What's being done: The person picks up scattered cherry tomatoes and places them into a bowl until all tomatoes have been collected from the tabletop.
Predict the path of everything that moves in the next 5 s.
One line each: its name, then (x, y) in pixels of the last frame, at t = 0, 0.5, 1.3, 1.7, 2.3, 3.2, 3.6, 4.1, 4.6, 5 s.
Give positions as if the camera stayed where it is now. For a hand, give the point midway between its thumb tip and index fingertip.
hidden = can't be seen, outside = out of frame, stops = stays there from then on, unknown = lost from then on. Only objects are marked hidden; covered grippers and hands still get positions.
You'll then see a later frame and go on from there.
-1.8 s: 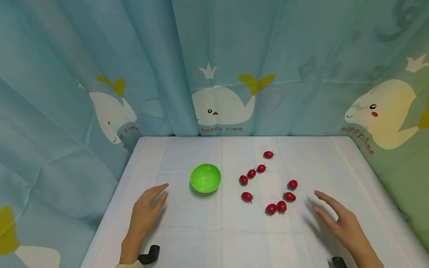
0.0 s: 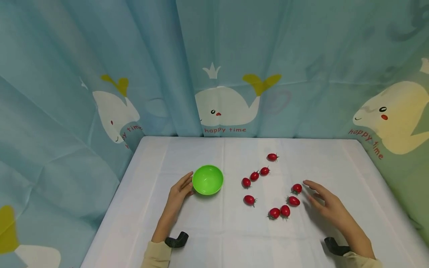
red cherry tomato: (297, 189) (297, 189) (299, 190) (303, 192) (302, 186) (275, 183) (262, 181) (249, 183) (239, 178) (226, 178)
right hand: (306, 191) (302, 194) (299, 194) (300, 194) (299, 188) (272, 186) (260, 184) (247, 186) (237, 182) (222, 180)

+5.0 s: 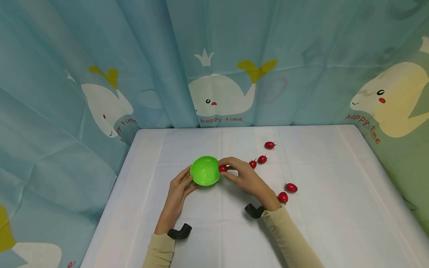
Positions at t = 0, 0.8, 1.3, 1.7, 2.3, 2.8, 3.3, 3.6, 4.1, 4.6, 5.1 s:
red cherry tomato: (223, 169) (210, 170) (206, 172) (206, 174) stops
right hand: (219, 171) (207, 172) (203, 175) (202, 178) (201, 179) (208, 172) (222, 171) (231, 170) (239, 172) (239, 176) (236, 176)

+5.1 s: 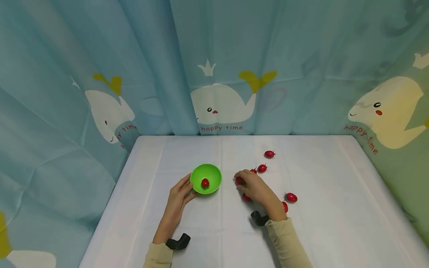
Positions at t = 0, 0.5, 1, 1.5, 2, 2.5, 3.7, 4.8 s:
red cherry tomato: (239, 181) (234, 176) (226, 174) (215, 177) (211, 178) stops
right hand: (236, 184) (231, 179) (223, 176) (211, 181) (207, 182) (206, 183) (208, 182) (238, 175)

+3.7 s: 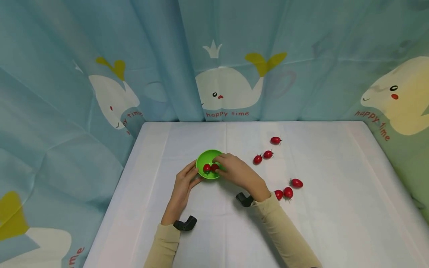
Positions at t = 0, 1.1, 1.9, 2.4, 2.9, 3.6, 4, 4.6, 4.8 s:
red cherry tomato: (257, 159) (257, 159) (257, 159) (257, 160) (256, 161) (257, 159) (252, 159) (241, 158) (237, 159)
right hand: (213, 169) (243, 162) (258, 158) (258, 161) (257, 163) (257, 162) (253, 161) (241, 161) (236, 161)

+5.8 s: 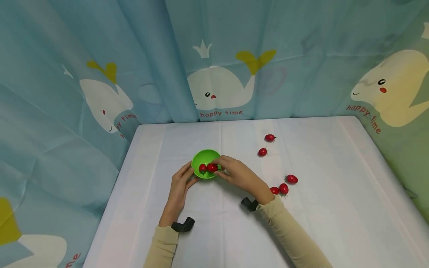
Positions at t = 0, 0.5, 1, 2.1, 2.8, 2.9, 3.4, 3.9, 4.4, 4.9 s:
red cherry tomato: (248, 180) (248, 180) (248, 180) (248, 180) (248, 180) (248, 180) (248, 180) (247, 180) (247, 175) (242, 163)
right hand: (213, 171) (209, 173) (209, 174) (220, 165) (236, 162) (237, 164) (248, 177) (251, 183) (248, 179) (243, 167)

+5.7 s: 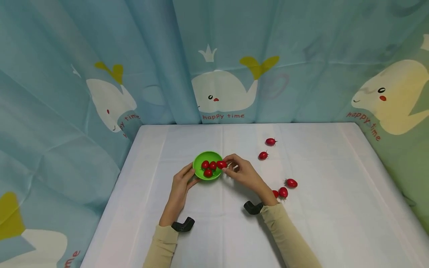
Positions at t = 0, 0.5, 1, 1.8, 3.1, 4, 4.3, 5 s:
red cherry tomato: (222, 165) (211, 164) (209, 167) stops
right hand: (223, 167) (211, 166) (210, 167) (217, 167) (291, 182) (295, 187) (295, 189) (295, 191)

